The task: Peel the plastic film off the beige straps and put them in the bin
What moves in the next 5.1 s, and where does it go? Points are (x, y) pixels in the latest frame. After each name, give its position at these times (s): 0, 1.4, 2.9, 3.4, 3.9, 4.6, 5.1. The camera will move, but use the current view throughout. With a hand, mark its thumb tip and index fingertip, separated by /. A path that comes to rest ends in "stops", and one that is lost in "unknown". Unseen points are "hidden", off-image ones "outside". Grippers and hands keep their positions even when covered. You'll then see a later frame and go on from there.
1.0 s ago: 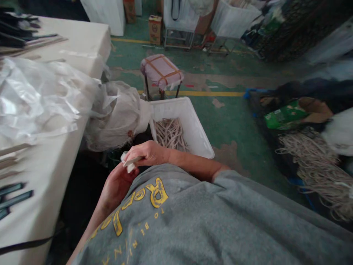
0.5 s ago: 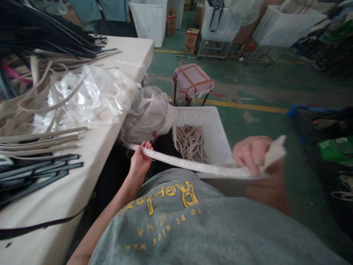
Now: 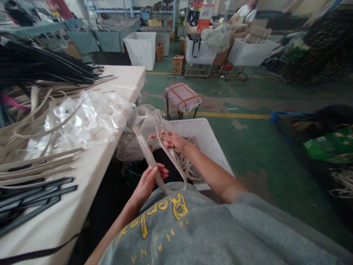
beige strap: (172, 166) (195, 139) (155, 153) (137, 147) (145, 163) (149, 171) (153, 170)
clear plastic film sleeve: (150, 158) (184, 152) hidden hidden hidden hidden hidden
clear plastic film sleeve: hidden hidden hidden (111, 136) (109, 150) (111, 151) (113, 153)
left hand: (157, 167)/(162, 167) (181, 163)/(181, 165) (113, 187)/(116, 195) (116, 162)/(123, 161) (113, 159)/(122, 157) (131, 164)/(138, 158) (138, 164)/(139, 161)

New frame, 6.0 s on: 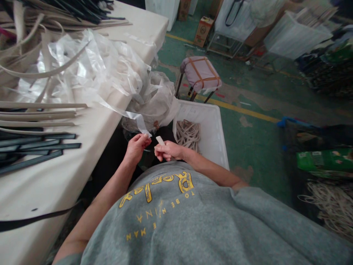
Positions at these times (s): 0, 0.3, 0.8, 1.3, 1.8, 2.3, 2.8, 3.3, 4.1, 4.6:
beige strap: (162, 145) (157, 144) (160, 148) (162, 136) (177, 146) (189, 157) (190, 158) (169, 147) (164, 142) (168, 143)
clear plastic film sleeve: (130, 116) (128, 116) (129, 116) (140, 118) (140, 122) (150, 137) (164, 147) (150, 144) (149, 141) (149, 139)
left hand: (149, 134)/(146, 138) (147, 133)/(146, 136) (153, 138)/(152, 142) (161, 138)/(163, 140) (172, 150)/(172, 147) (190, 169)/(191, 160) (178, 150)/(178, 152) (164, 142)/(162, 145) (158, 137)/(156, 141) (150, 134)/(148, 140)
right hand: (152, 148)/(156, 155) (147, 148)/(150, 155) (147, 149)/(150, 154) (171, 141)/(165, 130) (191, 149)/(182, 131) (197, 154)/(189, 138) (197, 161)/(187, 142) (180, 147)/(171, 133) (170, 141)/(161, 131) (173, 153)/(165, 147)

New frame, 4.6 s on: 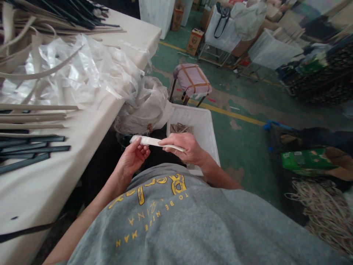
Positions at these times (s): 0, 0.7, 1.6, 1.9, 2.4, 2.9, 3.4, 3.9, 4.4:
beige strap: (160, 144) (193, 167) (175, 157) (173, 147) (190, 128) hidden hidden hidden hidden
beige strap: hidden hidden hidden hidden hidden hidden (25, 74) (6, 54) (102, 128)
clear plastic film sleeve: (141, 140) (180, 161) (168, 155) (174, 153) (179, 137) hidden hidden hidden hidden
left hand: (142, 136)/(140, 141) (135, 135)/(142, 132) (164, 130)/(165, 125) (174, 133)/(178, 139) (171, 143)/(171, 140) (148, 132)/(149, 131) (153, 130)/(156, 131) (151, 127)/(156, 131) (100, 129)/(112, 122)

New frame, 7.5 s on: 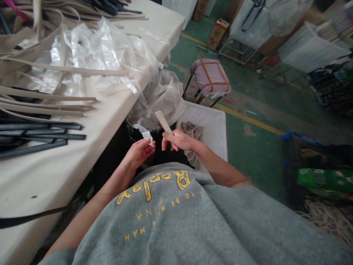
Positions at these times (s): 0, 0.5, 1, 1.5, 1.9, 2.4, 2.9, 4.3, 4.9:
beige strap: (167, 129) (166, 131) (161, 139) (169, 141) (164, 147) (159, 145) (160, 148) (155, 158) (166, 170)
clear plastic film sleeve: (143, 132) (145, 132) (145, 134) (140, 133) (140, 134) (142, 133) (141, 133) (137, 146) (146, 150)
left hand: (152, 138)/(151, 140) (154, 137)/(153, 138) (154, 138)/(156, 140) (151, 134)/(149, 138) (148, 132)/(148, 136) (150, 132)/(148, 136) (151, 135)/(148, 139) (148, 158)/(149, 158) (156, 163)/(156, 165)
right hand: (159, 133)/(162, 148) (155, 139)/(158, 145) (159, 141)/(161, 146) (162, 145)/(168, 161) (159, 153)/(166, 168) (156, 154)/(163, 167) (156, 154)/(165, 168) (156, 158)/(163, 167) (147, 137)/(138, 131)

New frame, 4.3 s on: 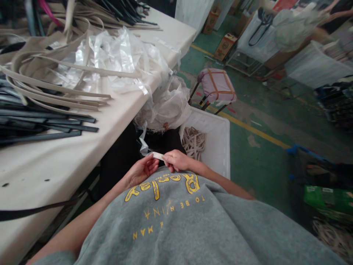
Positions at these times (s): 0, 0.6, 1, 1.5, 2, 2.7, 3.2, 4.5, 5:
beige strap: (160, 157) (170, 170) (164, 169) (164, 155) (171, 151) (172, 145) (179, 155) (180, 156) (175, 150)
clear plastic film sleeve: (144, 144) (152, 148) (154, 153) (144, 147) (152, 146) (153, 141) (160, 143) (153, 147) (152, 145)
left hand: (153, 156)/(154, 157) (161, 161)/(160, 164) (161, 165)/(162, 168) (154, 151)/(154, 153) (158, 148)/(159, 148) (164, 144)/(165, 145) (173, 150)/(172, 152) (166, 151)/(164, 153) (160, 148)/(161, 148)
right hand: (161, 157)/(167, 166) (154, 137)/(146, 130) unknown

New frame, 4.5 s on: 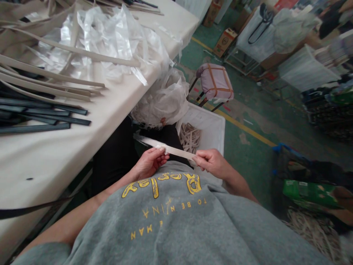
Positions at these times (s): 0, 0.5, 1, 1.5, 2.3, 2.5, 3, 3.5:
beige strap: (179, 153) (174, 146) (173, 145) (170, 146) (172, 145) (181, 144) (186, 170) (189, 150)
clear plastic film sleeve: (152, 143) (150, 141) (150, 139) (152, 137) (163, 139) (170, 144) (174, 147) (187, 146)
left hand: (164, 148)/(163, 150) (158, 144)/(159, 144) (155, 140)/(156, 141) (154, 139)/(156, 140) (163, 143)/(165, 143) (167, 143)/(171, 143) (176, 137)/(179, 141) (192, 160)/(189, 168)
right hand: (190, 158)/(198, 168) (182, 151)/(179, 147) (184, 150)/(178, 141) (179, 163)/(173, 153) (168, 147)/(163, 145) (181, 146)/(174, 148) (228, 128)/(221, 143) (187, 101)/(184, 105)

